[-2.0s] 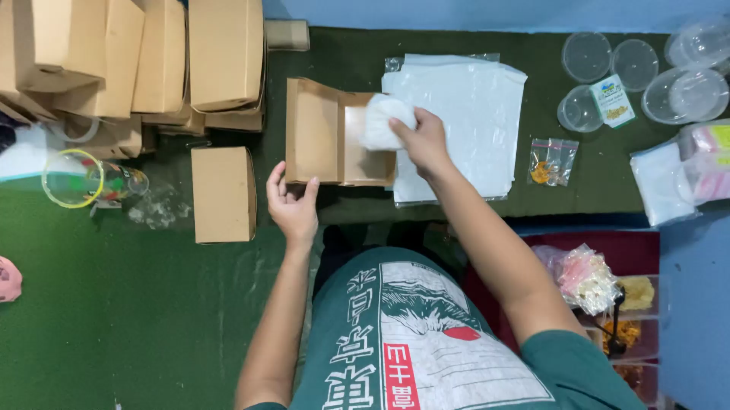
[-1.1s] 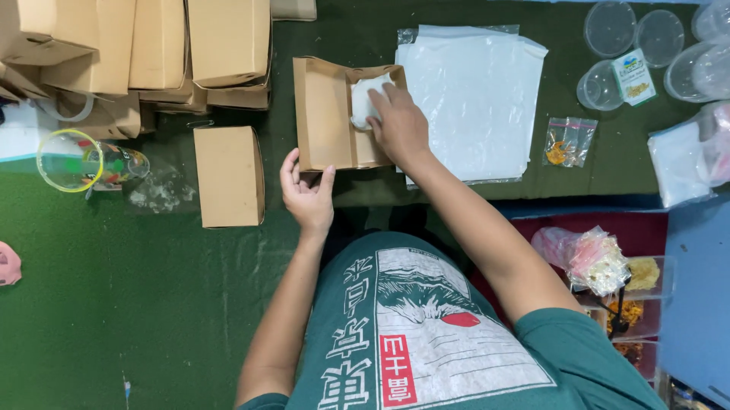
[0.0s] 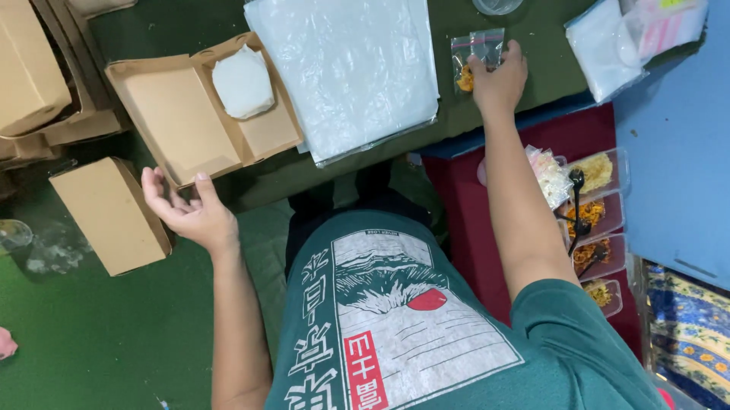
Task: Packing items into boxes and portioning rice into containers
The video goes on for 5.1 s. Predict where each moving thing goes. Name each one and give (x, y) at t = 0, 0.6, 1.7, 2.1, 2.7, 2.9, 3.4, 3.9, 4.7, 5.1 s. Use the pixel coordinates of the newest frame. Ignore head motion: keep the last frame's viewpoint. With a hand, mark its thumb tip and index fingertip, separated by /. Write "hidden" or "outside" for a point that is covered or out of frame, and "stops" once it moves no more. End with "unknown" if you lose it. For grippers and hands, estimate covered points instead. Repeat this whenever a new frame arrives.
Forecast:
brown cardboard food box: (208, 110) (206, 112) (206, 110) (233, 96) (233, 108) (229, 106) (232, 107) (238, 108) (238, 99) (234, 113)
small zip bag of orange food: (476, 60) (453, 26) (267, 112) (267, 112) hidden hidden hidden hidden hidden hidden
left hand: (195, 177)/(149, 174) (200, 182)/(153, 181) (206, 181)/(155, 173) (244, 156)/(208, 143) (257, 172)/(263, 156) (258, 170)/(263, 151) (248, 167)/(249, 158) (278, 171)/(262, 156) (298, 135)/(232, 80) (283, 131)/(239, 96)
right hand: (472, 55)/(512, 41) (464, 20)/(478, 27) (276, 106)/(271, 77) (293, 134)/(282, 98) (264, 67)/(265, 69) (254, 62)/(258, 55) (256, 65)/(254, 48) (266, 80)/(258, 53) (261, 82)/(248, 45) (248, 112)/(236, 70)

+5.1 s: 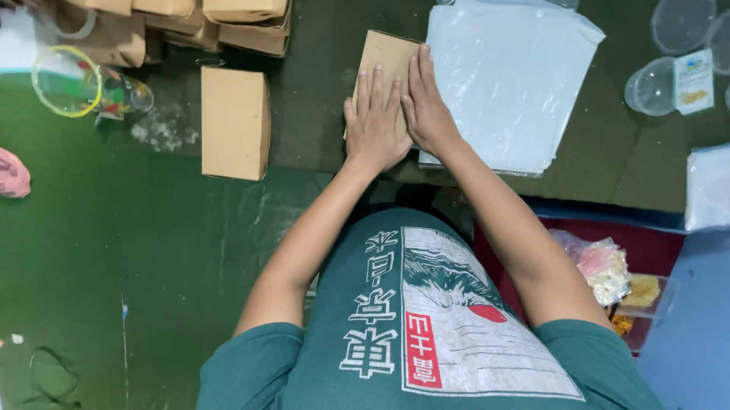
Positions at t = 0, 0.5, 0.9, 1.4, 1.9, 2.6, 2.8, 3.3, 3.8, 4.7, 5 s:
brown cardboard food box: (386, 89) (344, 119) (312, 122) (289, 126) (276, 123) (277, 130) stops
brown cardboard food box: (234, 123) (234, 123) (232, 108) (228, 108) (212, 108) stops
brown cardboard food box: (243, 8) (243, 8) (243, 8) (243, 8) (243, 8) (243, 8) outside outside (390, 63) (363, 65) (363, 65)
left hand: (414, 124)/(398, 77) (322, 158)/(305, 122) (264, 150)/(247, 121) (257, 144)/(252, 119) (267, 154)/(260, 123) (277, 50)/outside (302, 22)/outside (291, 36)/outside (404, 122)/(381, 85) (326, 126)/(350, 137) (446, 174)/(455, 152)
right hand: (400, 94)/(413, 55) (352, 129)/(361, 89) (317, 143)/(331, 89) (292, 144)/(308, 92) (276, 138)/(290, 93) (332, 162)/(351, 118) (362, 164)/(387, 124) (400, 150)/(427, 109) (403, 144)/(424, 102) (409, 140)/(418, 113) (473, 146)/(499, 116)

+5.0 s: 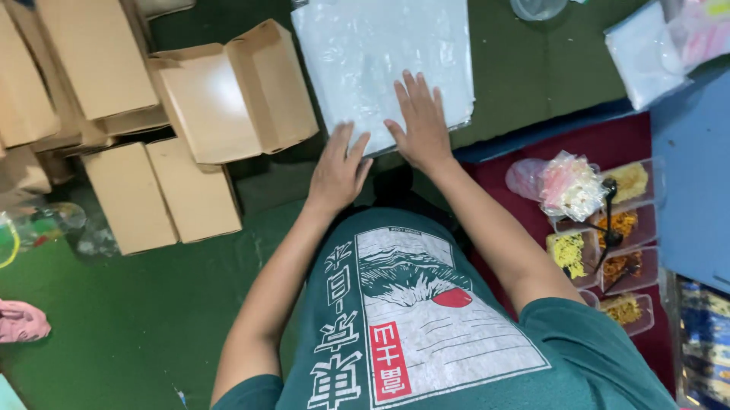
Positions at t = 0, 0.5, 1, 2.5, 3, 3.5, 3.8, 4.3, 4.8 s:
clear round plastic cup: (537, 6) (537, 6) (537, 6) (523, 244) (557, 339) (617, 338) (638, 336) (635, 367) outside
left hand: (370, 159)/(367, 135) (380, 151)/(377, 119) (482, 78)/(486, 37) (502, 269)/(551, 223) (534, 360)/(589, 326) (595, 354)/(653, 325) (614, 354)/(670, 325) (613, 388)/(662, 354) outside
right hand: (385, 120)/(396, 82) (435, 113)/(449, 80) (495, 159)/(507, 133) (516, 321)/(541, 326) (533, 376)/(554, 384) (577, 399)/outside (594, 401)/outside outside outside

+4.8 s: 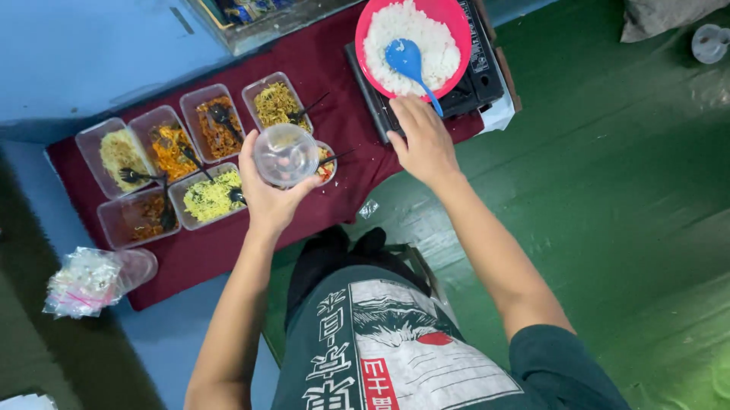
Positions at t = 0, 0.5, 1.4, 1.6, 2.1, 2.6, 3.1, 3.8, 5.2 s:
clear round plastic cup: (285, 155) (317, 114) (385, 91) (388, 90) (385, 88) (393, 88) (407, 93) (412, 87) (405, 74)
blue plastic rice paddle: (405, 58) (405, 57) (469, 26) (466, 36) (436, 49) (437, 56) (443, 54) (431, 63) (425, 22)
left hand: (323, 182)/(252, 133) (342, 139)/(290, 97) (414, 108)/(347, 90) (418, 108)/(350, 89) (415, 108)/(358, 80) (425, 95)/(371, 74) (435, 94)/(381, 85) (441, 93)/(385, 80) (433, 79)/(376, 66)
right hand: (387, 132)/(390, 101) (424, 97)/(425, 79) (505, 25)/(500, 17) (497, 31)/(496, 30) (459, 52)/(459, 50) (457, 66)/(463, 75) (466, 54)/(468, 70) (455, 70)/(451, 66) (455, 46)/(444, 27)

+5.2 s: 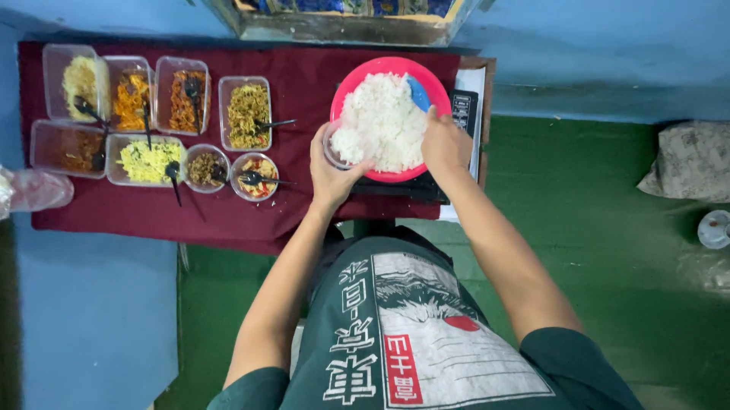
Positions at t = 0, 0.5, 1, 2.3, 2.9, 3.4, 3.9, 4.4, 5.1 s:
clear round plastic cup: (348, 145) (350, 143) (350, 143) (360, 140) (355, 143) (363, 142) (365, 143) (365, 141) (359, 138)
blue plastic rice paddle: (419, 95) (420, 101) (413, 107) (377, 130) (375, 138) (376, 148) (374, 149) (368, 148) (375, 146)
left hand: (377, 161)/(332, 121) (377, 160)/(334, 121) (377, 157)/(334, 119) (381, 163)/(340, 117) (307, 131)/(339, 116) (329, 123)/(353, 110) (342, 124)/(359, 115) (334, 119)/(358, 108) (321, 121)/(353, 107)
right hand: (433, 132)/(432, 109) (434, 118)/(430, 115) (427, 140)/(426, 121) (417, 158)/(402, 147) (421, 168)/(403, 160) (423, 179)/(404, 175) (416, 177)/(401, 163) (414, 172)/(401, 158) (413, 169)/(403, 163)

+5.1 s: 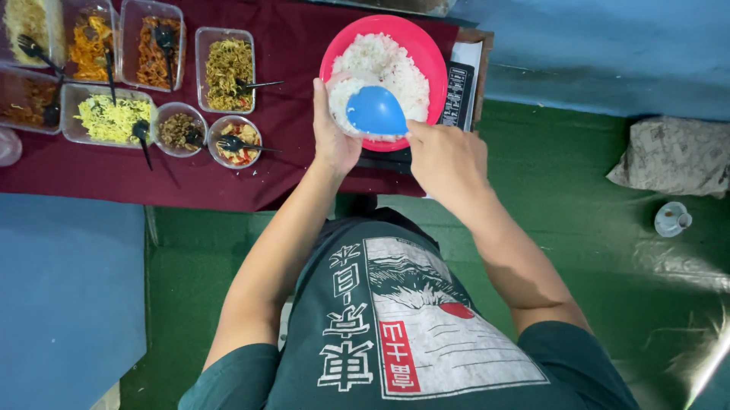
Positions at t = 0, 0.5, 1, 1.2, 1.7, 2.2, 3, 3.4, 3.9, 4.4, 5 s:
clear round plastic cup: (356, 104) (355, 110) (324, 115) (324, 113) (327, 110) (341, 103) (360, 105) (364, 107) (358, 107) (360, 100) (358, 106)
blue plastic rice paddle: (375, 110) (371, 117) (429, 50) (416, 60) (408, 78) (390, 81) (384, 88) (379, 102) (390, 88) (371, 98) (371, 101)
left hand: (316, 81)/(351, 69) (320, 89)/(353, 77) (295, 101)/(311, 94) (300, 98)/(315, 87) (303, 92)/(315, 87) (311, 76)/(330, 71) (325, 76)/(356, 70) (329, 78)/(357, 71) (324, 81)/(352, 69) (326, 77)/(352, 69) (324, 91)/(349, 78)
right hand: (414, 138)/(402, 131) (411, 134)/(404, 141) (453, 86)/(453, 62) (438, 99)/(437, 69) (423, 95)/(416, 100) (417, 117)/(414, 103) (423, 114)/(413, 107) (420, 115)/(412, 111) (432, 109)/(423, 108) (406, 127)/(401, 136) (404, 132)/(399, 128)

